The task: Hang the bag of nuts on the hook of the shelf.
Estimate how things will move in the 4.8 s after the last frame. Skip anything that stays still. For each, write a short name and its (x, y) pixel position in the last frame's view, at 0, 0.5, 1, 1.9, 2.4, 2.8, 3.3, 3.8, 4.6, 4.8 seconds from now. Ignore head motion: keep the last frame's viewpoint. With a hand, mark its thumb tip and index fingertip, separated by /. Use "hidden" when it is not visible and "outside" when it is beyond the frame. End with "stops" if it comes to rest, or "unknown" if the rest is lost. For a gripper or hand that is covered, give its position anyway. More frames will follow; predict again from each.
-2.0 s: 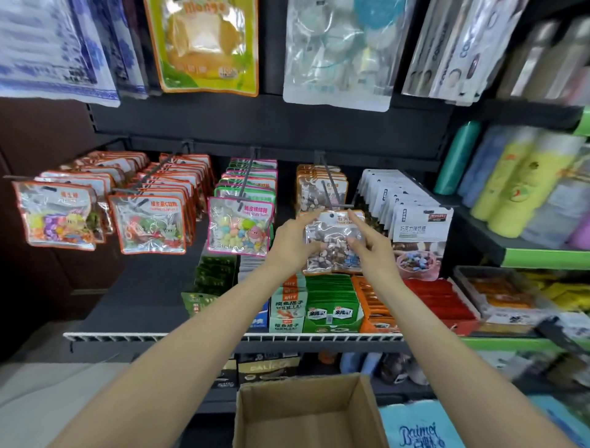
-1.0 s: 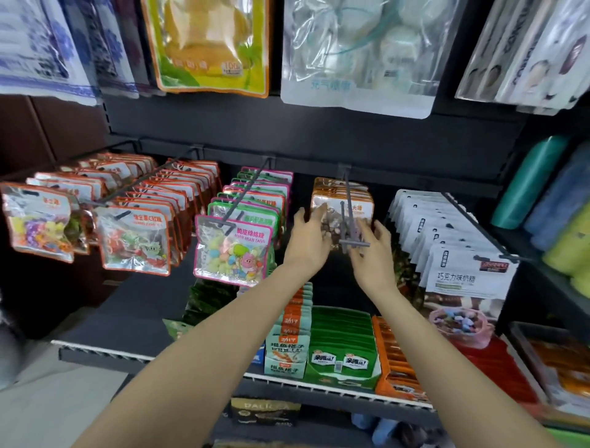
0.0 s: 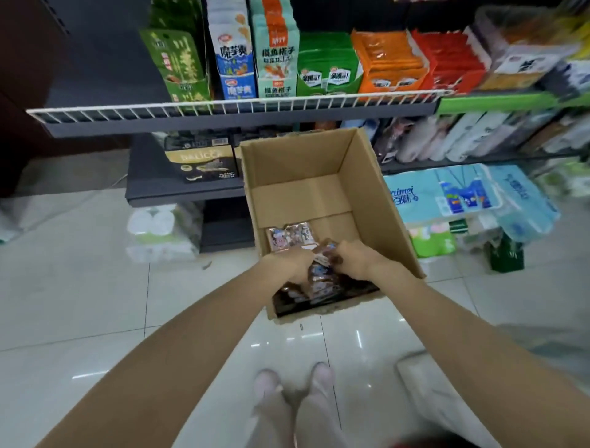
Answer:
orange-edged clear bag of nuts: (324, 259) (361, 242) (351, 160) outside outside outside outside outside hidden hidden
orange-edged clear bag of nuts: (319, 266) (349, 245) (336, 170) outside outside outside outside outside outside outside
left hand: (312, 296)/(306, 270) (355, 269)/(336, 205) (324, 162)/(335, 152) outside outside outside outside outside outside outside
right hand: (332, 266)/(327, 254) (363, 219)/(357, 216) (346, 142)/(357, 141) outside outside outside outside outside outside outside

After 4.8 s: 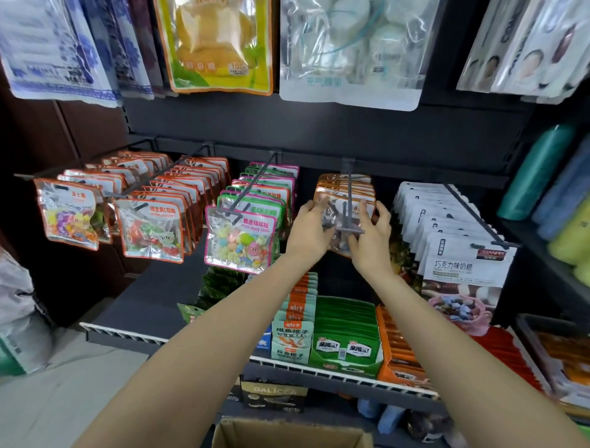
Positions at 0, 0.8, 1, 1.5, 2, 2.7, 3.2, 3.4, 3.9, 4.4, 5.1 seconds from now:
orange-edged clear bag of nuts: hidden hidden hidden hidden outside outside (320, 405) (320, 320) (332, 269) (341, 232) (340, 219)
orange-edged clear bag of nuts: outside outside outside outside outside outside (258, 395) (268, 354) (275, 263) (290, 272) (337, 273)
left hand: (333, 228)/(329, 200) outside/(274, 440) outside outside outside outside/(231, 421) (307, 364)/(299, 351) (295, 301)/(289, 297) (263, 239)/(275, 226) (282, 242)/(290, 229) (325, 267)/(322, 232)
right hand: (351, 231)/(366, 201) outside outside outside outside outside (319, 336)/(322, 334) (357, 316)/(353, 316) (365, 243)/(360, 245) (366, 216)/(369, 221) (353, 264)/(351, 234)

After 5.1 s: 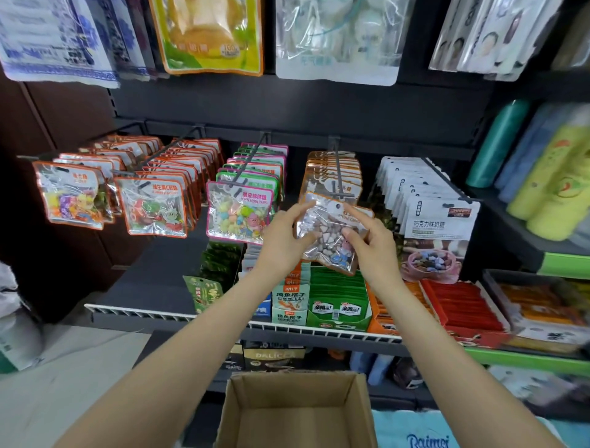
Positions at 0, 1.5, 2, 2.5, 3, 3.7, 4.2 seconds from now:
orange-edged clear bag of nuts: (331, 233) (329, 198) stops
orange-edged clear bag of nuts: hidden hidden outside outside outside (342, 255) (337, 233)
orange-edged clear bag of nuts: hidden hidden outside outside outside (289, 252) (295, 240)
left hand: (320, 231)/(316, 200) (311, 276)/(312, 254) outside outside (296, 447)/(292, 417) (273, 234)/(273, 193) (280, 222)/(279, 178)
right hand: (344, 226)/(341, 199) (336, 267)/(326, 260) outside outside (301, 444)/(309, 442) (357, 227)/(352, 237) (353, 207)/(346, 217)

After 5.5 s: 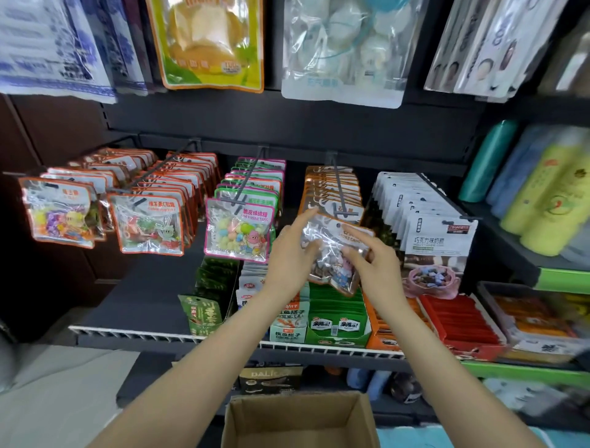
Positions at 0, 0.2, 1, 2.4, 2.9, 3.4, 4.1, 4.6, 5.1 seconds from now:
orange-edged clear bag of nuts: (336, 252) (337, 249) (332, 223) (332, 223) (332, 223) (332, 223) (332, 223) hidden hidden
orange-edged clear bag of nuts: hidden hidden hidden outside outside (354, 328) (334, 257) (333, 244) (326, 224)
orange-edged clear bag of nuts: hidden hidden hidden outside outside (325, 329) (286, 268) (296, 261) (302, 256)
orange-edged clear bag of nuts: hidden hidden hidden outside (332, 409) (310, 312) (283, 270) (293, 265) (296, 262)
left hand: (317, 238)/(314, 204) (320, 239)/(318, 205) (316, 265)/(308, 226) outside (312, 442)/(290, 447) (302, 310)/(285, 325) (270, 248)/(264, 253) (281, 242)/(275, 251) (283, 239)/(275, 249)
right hand: (346, 245)/(342, 222) (347, 242)/(344, 217) (335, 261)/(337, 244) outside outside (350, 324)/(372, 341) (345, 236)/(341, 235) (336, 219)/(341, 208) (333, 228)/(340, 216)

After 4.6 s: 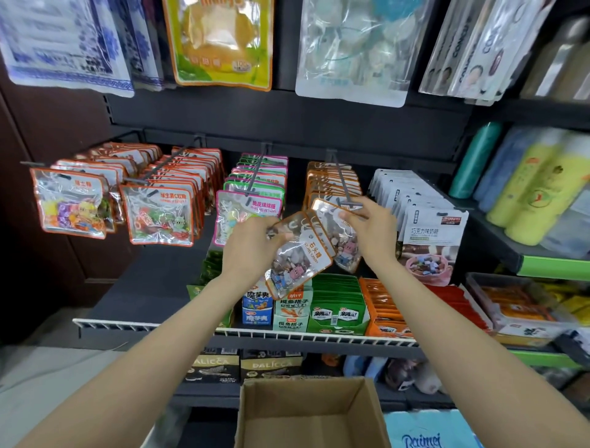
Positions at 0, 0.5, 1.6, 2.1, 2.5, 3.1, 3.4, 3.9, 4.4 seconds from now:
orange-edged clear bag of nuts: (338, 234) (331, 215) (335, 203) hidden hidden hidden hidden hidden hidden
orange-edged clear bag of nuts: (306, 248) (311, 243) (342, 241) (337, 230) (339, 205) hidden hidden hidden hidden
orange-edged clear bag of nuts: (295, 258) (298, 255) (303, 245) (306, 247) (325, 245) (335, 238) (331, 230) (332, 217) (332, 217)
left hand: (292, 231)/(286, 239) (294, 228)/(286, 237) (294, 222)/(290, 232) (296, 224)/(293, 234) (309, 224)/(309, 236) (323, 237)/(322, 201) (311, 232)/(321, 197) (318, 271)/(318, 260) outside
right hand: (341, 210)/(345, 200) (337, 219)/(343, 208) (351, 214)/(349, 214) (349, 205)/(351, 205) (347, 232)/(351, 214) (352, 229)/(351, 205) (350, 225)/(350, 208) (345, 275)/(340, 262) outside

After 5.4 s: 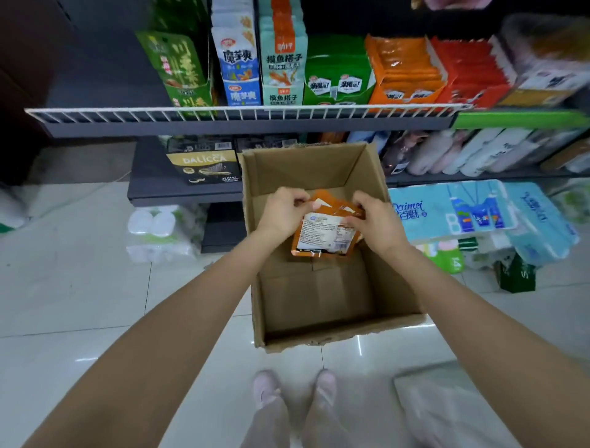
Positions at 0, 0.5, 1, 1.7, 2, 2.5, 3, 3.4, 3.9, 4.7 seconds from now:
orange-edged clear bag of nuts: (339, 220) (372, 135) outside outside outside outside outside outside outside outside
bunch of orange-backed nut bags: (323, 229) (308, 121) outside outside outside outside outside outside outside outside
left hand: (319, 202)/(315, 208) (307, 76)/(275, 95) outside outside outside outside outside outside outside outside
right hand: (343, 217)/(356, 212) (359, 78)/(388, 115) outside outside outside outside outside outside outside outside

